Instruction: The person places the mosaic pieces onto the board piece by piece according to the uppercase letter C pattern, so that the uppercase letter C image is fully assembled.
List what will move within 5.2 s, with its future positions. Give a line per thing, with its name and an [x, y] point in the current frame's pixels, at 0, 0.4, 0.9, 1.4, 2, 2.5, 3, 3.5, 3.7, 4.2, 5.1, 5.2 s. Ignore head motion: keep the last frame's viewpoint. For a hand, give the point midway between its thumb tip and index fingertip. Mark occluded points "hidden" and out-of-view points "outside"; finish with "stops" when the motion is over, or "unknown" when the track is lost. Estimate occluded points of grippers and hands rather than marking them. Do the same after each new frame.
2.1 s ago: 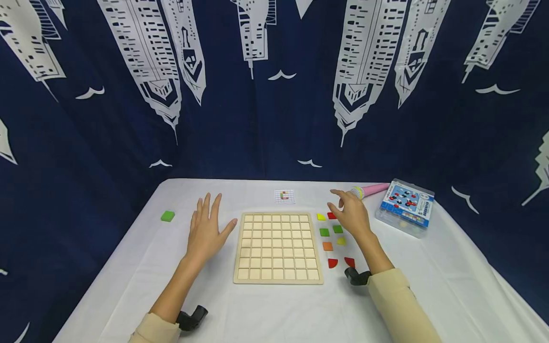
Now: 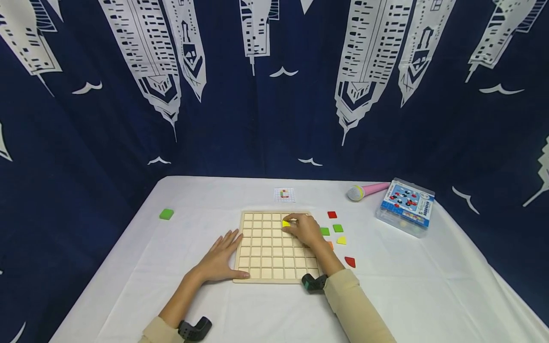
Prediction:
red square tile: [332, 214] [332, 214] [332, 215] [295, 210] [277, 224] stops
yellow quarter-circle tile: [341, 240] [341, 240] [341, 240] [341, 240] [341, 240] [341, 240] [341, 240] [341, 239] [331, 232] [280, 217] [268, 223] [267, 224]
right hand: [289, 224] [322, 211] [339, 215] [302, 211] [283, 223] [296, 220] [350, 234] [348, 238] [338, 233] [290, 218] [275, 223] [276, 223]

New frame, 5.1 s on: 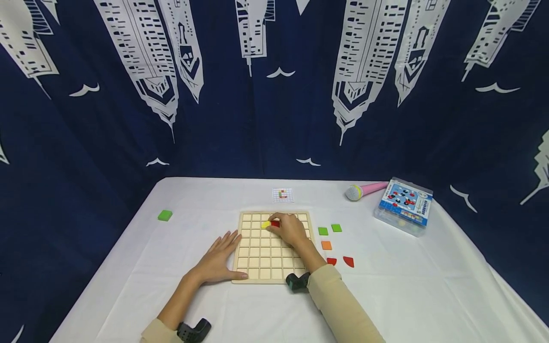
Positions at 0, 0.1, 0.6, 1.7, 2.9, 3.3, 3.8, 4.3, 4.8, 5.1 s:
green square tile: [336, 228] [336, 228] hidden [314, 222] [265, 232] stops
green square tile: [323, 231] [323, 231] [323, 231] [323, 231] [323, 231] [323, 231] [322, 231] [297, 230] [264, 241] [265, 242]
right hand: [274, 224] [275, 223] [319, 219] [321, 223] [273, 231] [299, 225] [331, 231] [304, 231] [271, 241] [272, 241]

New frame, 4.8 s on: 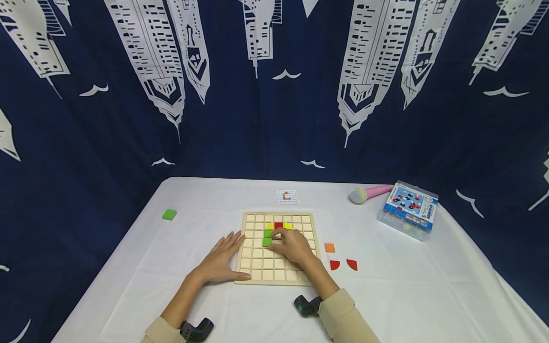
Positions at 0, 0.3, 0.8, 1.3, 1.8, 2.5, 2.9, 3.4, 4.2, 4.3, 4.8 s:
red quarter-circle tile: [353, 264] [353, 264] [353, 264] [352, 264] [352, 264] [326, 246] [279, 249] [269, 251] stops
right hand: [275, 242] [275, 242] [293, 241] [338, 250] [361, 264] [334, 250] [287, 251] [277, 252] [314, 243] [322, 242] [338, 246]

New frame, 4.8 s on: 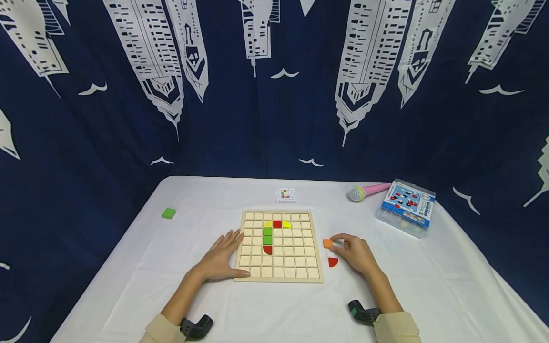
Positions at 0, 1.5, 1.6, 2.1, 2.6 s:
orange square tile: [328, 243] [278, 250] stops
right hand: [336, 243] [304, 249] [316, 250] [337, 262] unknown

